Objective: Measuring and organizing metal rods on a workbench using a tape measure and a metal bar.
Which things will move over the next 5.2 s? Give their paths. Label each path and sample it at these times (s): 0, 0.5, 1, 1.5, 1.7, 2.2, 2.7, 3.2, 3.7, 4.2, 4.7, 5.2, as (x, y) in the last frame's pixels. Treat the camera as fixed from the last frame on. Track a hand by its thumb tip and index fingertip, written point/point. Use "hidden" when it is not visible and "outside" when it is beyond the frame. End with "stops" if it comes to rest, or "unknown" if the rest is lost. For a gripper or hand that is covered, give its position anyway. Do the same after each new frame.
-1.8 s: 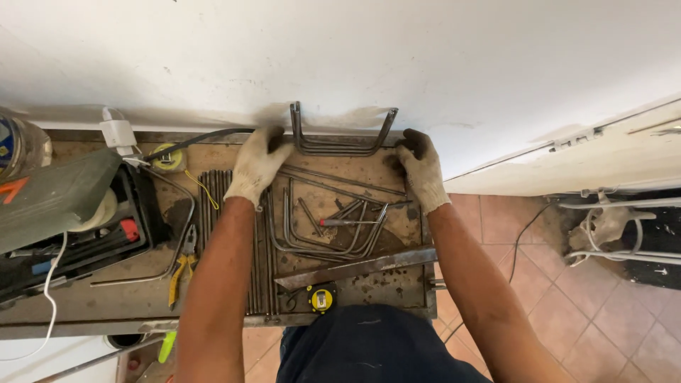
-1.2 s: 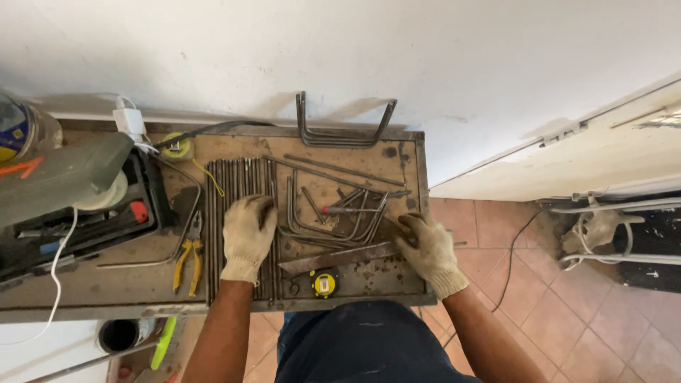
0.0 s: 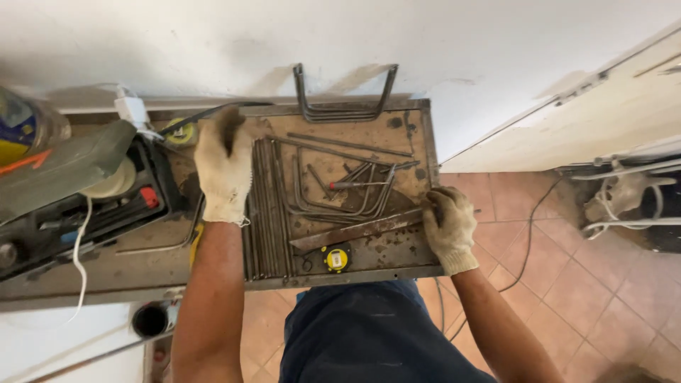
rusty metal bar: (375, 227) (376, 227) (343, 210) (296, 207) (299, 196) stops
yellow and black tape measure: (337, 259) (337, 259) (337, 259) (337, 259) (337, 259) (337, 259) (337, 259) (337, 259) (337, 259) (333, 238) (436, 289) (462, 291)
thin steel rod: hidden hidden hidden (385, 230) (387, 230) (432, 226) (464, 248) (448, 267) (418, 243) stops
left hand: (244, 128)/(236, 114) (292, 224)/(293, 217) (332, 243)/(326, 209) (283, 227)/(274, 210) (291, 216)/(284, 195) (366, 258)/(364, 224) (351, 248)/(346, 230) (407, 277)/(394, 275) (418, 252)/(406, 247) (349, 242)/(320, 239) (452, 307)/(423, 275) (476, 302)/(452, 287)
right hand: (424, 208)/(430, 193) (397, 235)/(392, 208) (371, 210)/(363, 189) (417, 227)/(415, 213) (415, 230)/(414, 217) (441, 235)/(443, 225) (469, 259)/(467, 248) (479, 265)/(483, 258) (476, 245)/(477, 236) (494, 236)/(499, 217) (443, 286)/(432, 265) (467, 282)/(461, 268)

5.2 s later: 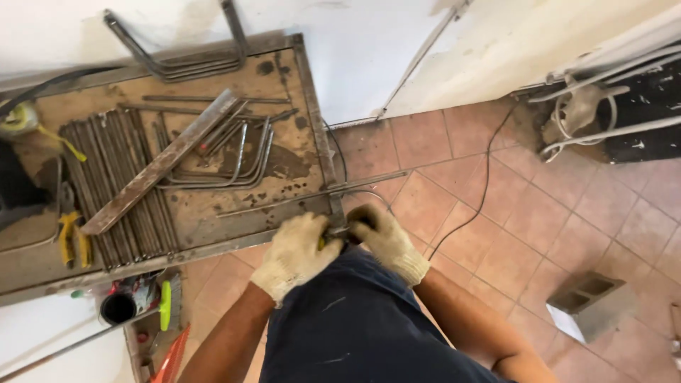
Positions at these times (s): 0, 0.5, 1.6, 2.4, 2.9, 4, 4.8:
yellow and black tape measure: (325, 238) (269, 224) (263, 205) (262, 205) (265, 204) (265, 215) (265, 217)
left hand: (342, 247)/(325, 236) (287, 227)/(280, 233) (278, 204)/(272, 210) (274, 198)/(269, 212) stops
right hand: (346, 227)/(345, 214) (413, 179)/(410, 176) (403, 173)/(403, 166) (400, 167)/(400, 163) stops

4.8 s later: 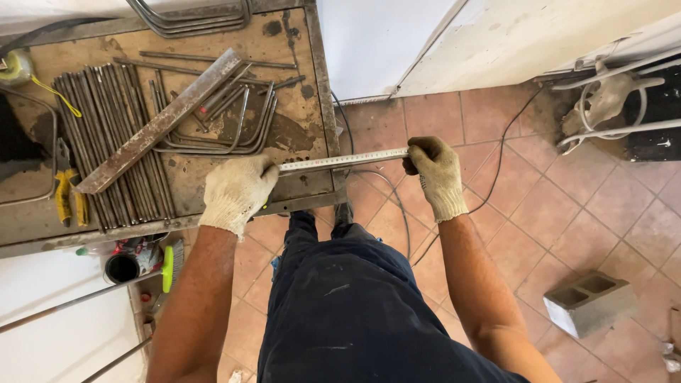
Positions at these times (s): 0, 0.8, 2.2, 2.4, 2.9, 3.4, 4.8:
rusty metal bar: (161, 122) (161, 122) (161, 122) (161, 122) (161, 122) (182, 125) (384, 185)
yellow and black tape measure: (264, 188) (264, 187) (185, 199) stops
left hand: (273, 168)/(268, 179) (277, 169)/(270, 186) (336, 169)/(327, 170) (337, 163)/(332, 166) (331, 158)/(321, 161) (342, 162)/(327, 168) (333, 168)/(326, 171)
right hand: (410, 146)/(411, 142) (412, 146)/(412, 140) (354, 166)/(356, 159) (353, 168)/(356, 159) (242, 139)/(236, 118) (209, 133)/(199, 105) (380, 213)/(398, 163)

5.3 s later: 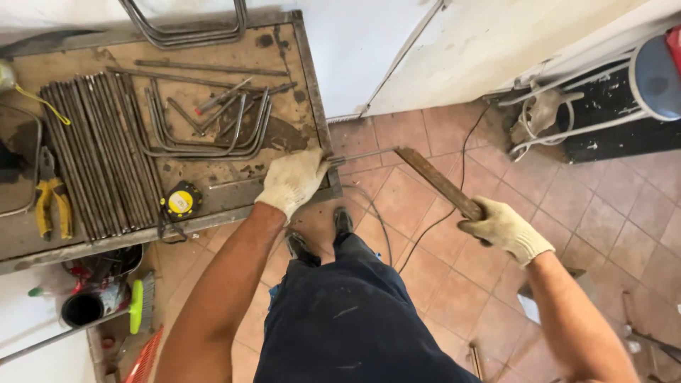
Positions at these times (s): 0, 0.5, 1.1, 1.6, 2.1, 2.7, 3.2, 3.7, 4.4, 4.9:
rusty metal bar: (455, 196) (465, 164) (424, 149) (435, 147) (431, 154) (406, 221) (367, 237) (381, 269) (435, 265) (411, 138)
thin steel rod: (306, 167) (306, 168) (303, 169) (298, 170) (302, 176) (306, 175) (303, 172) (310, 165) (325, 161) (320, 163)
left hand: (329, 165)/(318, 169) (328, 170)/(319, 169) (337, 169)/(323, 169) (340, 169)/(321, 170) (338, 172)/(319, 169) (339, 170)/(317, 171) (337, 170)/(317, 169) (337, 173)/(320, 172) (351, 163)/(321, 174) (365, 160)/(361, 169)
right hand: (460, 226)/(463, 215) (488, 185)/(486, 175) (441, 163)/(444, 155) (434, 150)/(445, 161) (428, 155)/(438, 167) (406, 219)/(408, 235) (369, 245)/(365, 257) (373, 272)/(368, 271) (435, 270)/(431, 279) (425, 150)/(420, 148)

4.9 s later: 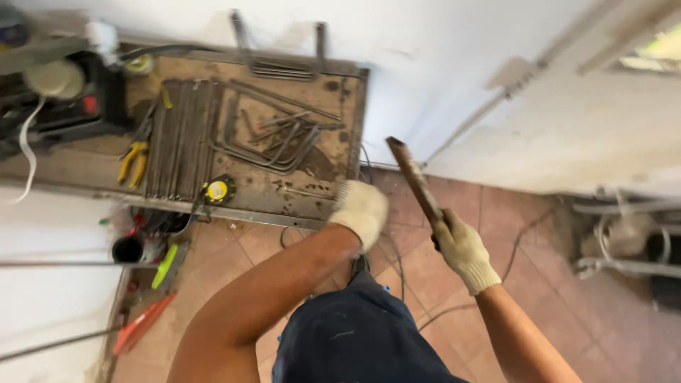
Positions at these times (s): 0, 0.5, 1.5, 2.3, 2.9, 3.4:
rusty metal bar: (428, 204) (322, 145) (311, 143) stops
yellow and black tape measure: (218, 190) (218, 190) (218, 190) (218, 190) (285, 211) (333, 245)
thin steel rod: (338, 198) (311, 154) (343, 191) (343, 200) (354, 200) (354, 200)
left hand: (375, 209)/(370, 216) (312, 174)/(316, 184) (290, 178)/(300, 180) (295, 189)/(291, 192) (306, 230)/(292, 205) (336, 261)/(345, 232)
right hand: (433, 219)/(433, 216) (324, 159)/(329, 147) (373, 199)/(377, 192) (369, 207)/(372, 198) (345, 221)/(348, 205) (348, 242)/(361, 236)

